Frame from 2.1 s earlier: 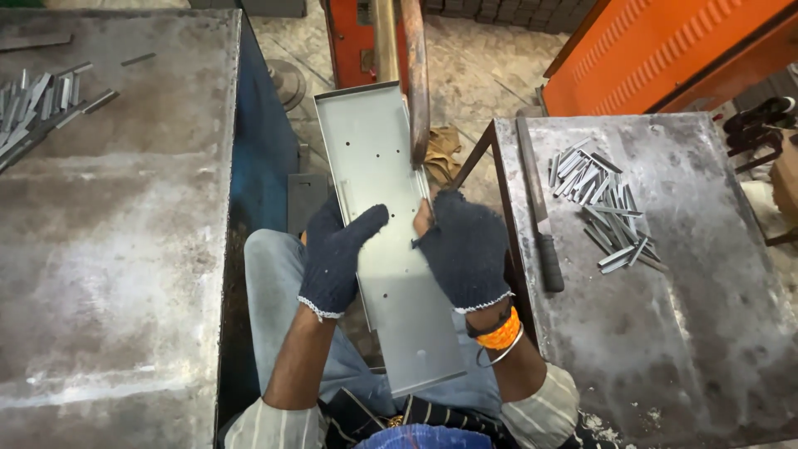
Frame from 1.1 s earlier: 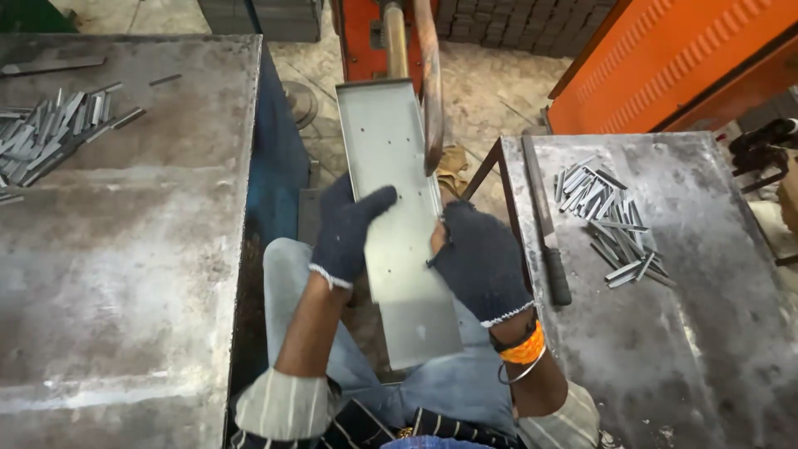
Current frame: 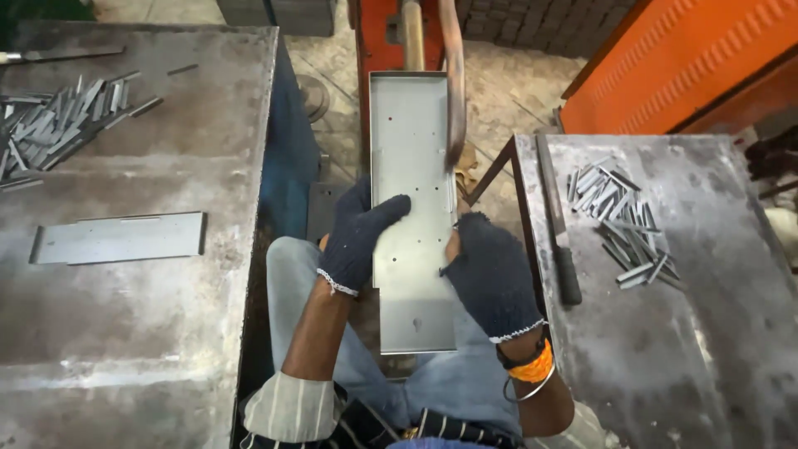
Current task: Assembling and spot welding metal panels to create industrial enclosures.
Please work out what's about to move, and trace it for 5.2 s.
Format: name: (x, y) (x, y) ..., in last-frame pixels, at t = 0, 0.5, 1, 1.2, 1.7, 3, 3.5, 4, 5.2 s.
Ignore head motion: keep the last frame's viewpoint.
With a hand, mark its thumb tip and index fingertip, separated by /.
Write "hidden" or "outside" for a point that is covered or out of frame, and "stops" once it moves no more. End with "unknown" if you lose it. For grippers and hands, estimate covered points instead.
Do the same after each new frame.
grey sheet metal panel: (413, 215) (280, 295) outside outside outside hidden hidden hidden hidden
grey sheet metal panel: (118, 238) (118, 238) (118, 238) (118, 238) (130, 250) (231, 308) (265, 264) (465, 284) (467, 283)
small flat metal gauge piece: hidden hidden (243, 357) (256, 351) (311, 314) (317, 306) (402, 272) hidden hidden
left hand: (404, 201)/(406, 182) (283, 281)/(257, 256) outside (148, 385)/(92, 397) (261, 236)/(241, 221) (261, 299)/(215, 304) (253, 253)/(248, 242) (439, 249)/(439, 244) (424, 261)/(431, 264)
right hand: (454, 236)/(463, 237) (324, 273)/(337, 272) (253, 361)/(254, 356) (265, 358)/(267, 352) (317, 320)/(318, 317) (324, 311)/(325, 310) (406, 277)/(407, 277) (594, 251)/(614, 258) (485, 278)/(497, 279)

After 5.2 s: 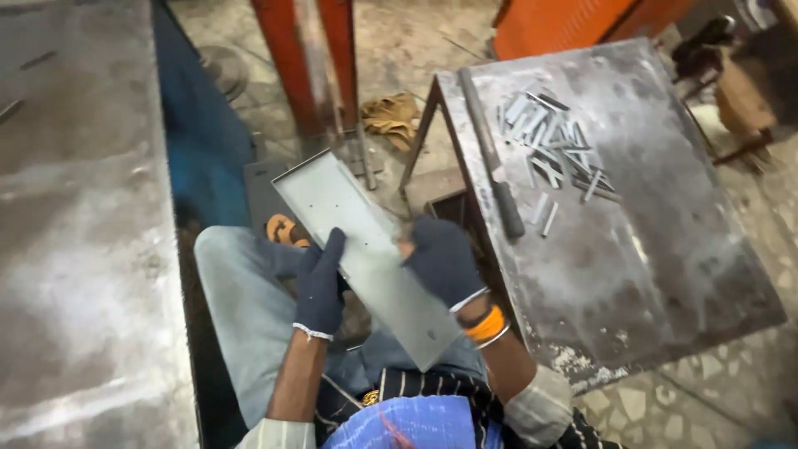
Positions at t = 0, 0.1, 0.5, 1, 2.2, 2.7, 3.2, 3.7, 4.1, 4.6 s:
grey sheet metal panel: (368, 256) (345, 256) (321, 264) (311, 266) (310, 219) (308, 215) (296, 186) (284, 156) (290, 167) (282, 205)
narrow metal strip: hidden (344, 243) (298, 261) hidden (265, 193) (260, 183) (245, 144) (240, 110) (241, 121) hidden
left hand: (333, 238)/(346, 239) (325, 244)/(340, 238) (315, 261)/(321, 253) (316, 263)/(322, 256) (300, 202)/(296, 184) (299, 191)/(299, 179) (285, 158)/(287, 138) (277, 125)/(269, 103) (281, 137)/(277, 113) (268, 175)/(257, 143)
right hand: (396, 244)/(410, 242) (359, 256)/(376, 259) (344, 247)/(347, 239) (346, 244)/(353, 218) (334, 193)/(349, 188) (330, 186)/(346, 188) (337, 181)/(350, 172) (327, 174)/(341, 166) (333, 189)/(347, 179) (332, 217)/(343, 209)

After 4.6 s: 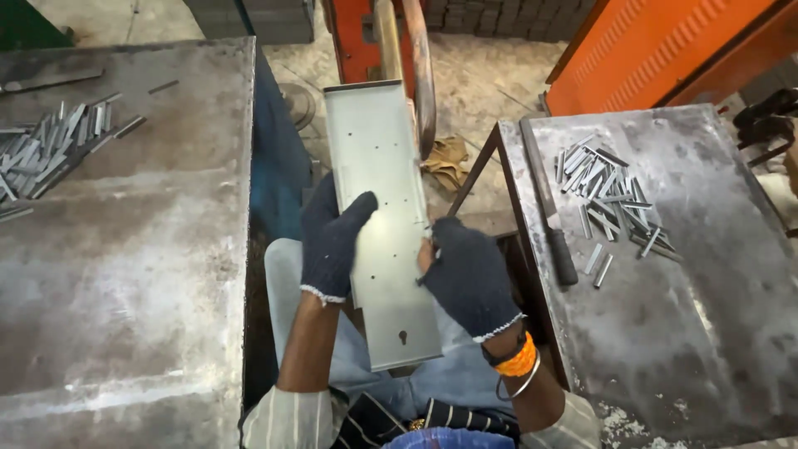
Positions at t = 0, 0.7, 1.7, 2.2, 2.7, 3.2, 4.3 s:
grey sheet metal panel: (382, 227) (279, 337) outside stops
grey sheet metal panel: hidden hidden (97, 264) (184, 279) (221, 334) (220, 292) (466, 294)
small flat metal gauge piece: hidden (282, 316) (282, 346) (298, 327) (306, 326) (331, 294) (607, 253)
narrow metal strip: (592, 258) (592, 258) (592, 258) (592, 258) (592, 258) (592, 258) (608, 245)
left hand: (372, 200)/(364, 170) (234, 335)/(214, 326) (198, 291)/(149, 282) (223, 278)/(177, 245) (253, 317)/(185, 322) (210, 294)/(202, 282) (445, 268)/(445, 259)
right hand: (423, 243)/(433, 237) (295, 326)/(307, 315) (292, 348)/(296, 345) (309, 329)/(314, 327) (314, 328)/(318, 325) (340, 299)/(339, 295) (598, 259)/(614, 262)

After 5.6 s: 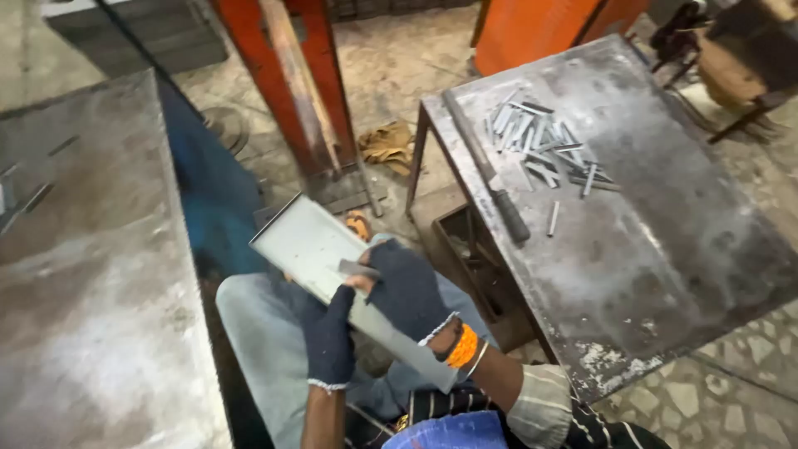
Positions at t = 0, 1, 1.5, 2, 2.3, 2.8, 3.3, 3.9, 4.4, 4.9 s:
grey sheet metal panel: (349, 287) (314, 282) (313, 285) (307, 286) (314, 305) (313, 284) (312, 267) (310, 240) (316, 251) (291, 200)
narrow metal strip: hidden (312, 282) (307, 288) (284, 301) (271, 308) (274, 281) (266, 257) (254, 214) (262, 224) (235, 164)
left hand: (343, 288)/(340, 274) (326, 292)/(331, 282) (315, 292)/(329, 284) (314, 297)/(325, 287) (300, 305)/(303, 288) (325, 290)/(308, 270) (313, 260)/(301, 247) (298, 222)/(294, 204) (306, 231)/(302, 213) (277, 174)/(277, 158)
right hand: (351, 278)/(365, 263) (334, 295)/(327, 280) (337, 300)/(327, 283) (329, 296)/(324, 276) (342, 282)/(347, 261) (351, 263)/(346, 232) (344, 241)/(343, 214) (330, 207)/(345, 211) (333, 219)/(351, 221) (336, 215)/(340, 196)

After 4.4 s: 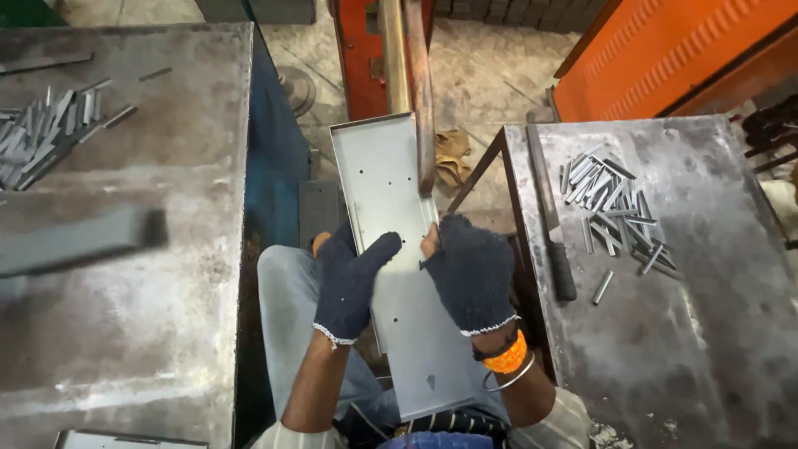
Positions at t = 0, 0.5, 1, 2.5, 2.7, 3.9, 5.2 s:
grey sheet metal panel: (400, 264) (388, 209) (386, 201) outside outside stops
grey sheet metal panel: (77, 241) (77, 241) (77, 241) (77, 241) (77, 241) (209, 311) (495, 290)
small flat metal gauge piece: hidden hidden hidden (226, 388) (235, 367) (296, 296) (610, 268)
narrow metal strip: (358, 224) (349, 158) (350, 155) hidden hidden hidden hidden
narrow metal strip: (602, 287) (602, 287) (602, 287) (602, 287) (602, 287) (602, 287) (619, 256)
left hand: (394, 241)/(390, 220) (380, 177)/(381, 160) (383, 170)/(383, 151) outside (146, 436)/outside (248, 278)/(209, 284) (460, 268)/(454, 253)
right hand: (424, 237)/(440, 243) (427, 233)/(435, 214) (426, 223)/(439, 218) (237, 392)/(250, 384) (248, 367)/(251, 362) (306, 298)/(308, 297) (600, 268)/(617, 277)

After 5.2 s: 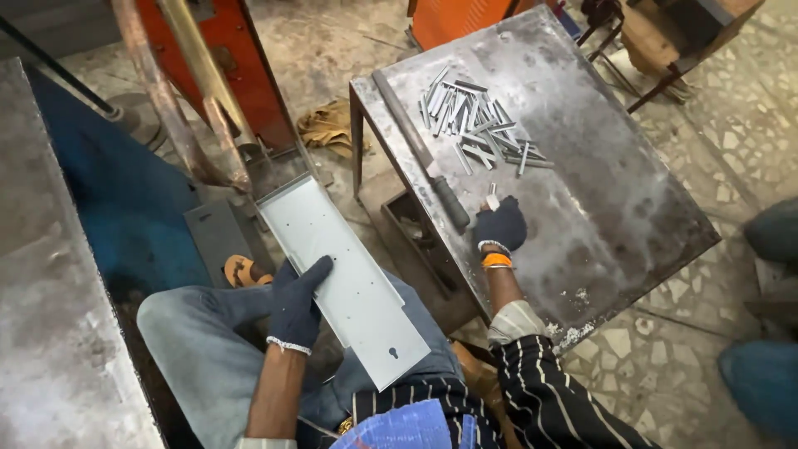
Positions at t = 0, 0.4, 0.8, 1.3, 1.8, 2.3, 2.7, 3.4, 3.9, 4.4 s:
grey sheet metal panel: (343, 281) (339, 282) (302, 293) (70, 410) outside outside outside outside outside outside
small flat metal gauge piece: (493, 202) (492, 194) (424, 227) (264, 305) hidden hidden hidden hidden hidden hidden
narrow metal strip: (493, 190) (490, 183) (443, 206) (356, 250) (191, 332) (148, 349) (156, 320) (141, 268) (123, 231) (105, 194)
left hand: (326, 262)/(321, 247) (319, 265)/(316, 250) (294, 270)/(294, 257) (255, 311)/(256, 294) (216, 327)/(215, 309) (201, 334)/(198, 308) (211, 308)/(202, 285) (200, 257)/(192, 231) (204, 267)/(195, 236) (183, 218)/(176, 192)
right hand: (483, 205)/(501, 208) (493, 201)/(502, 199) (443, 208)/(442, 209) (257, 328)/(269, 301) (225, 341)/(214, 323) (231, 311)/(220, 280) (246, 290)/(233, 256) (241, 237)/(258, 234) (233, 217)/(258, 223) (238, 224)/(251, 221)

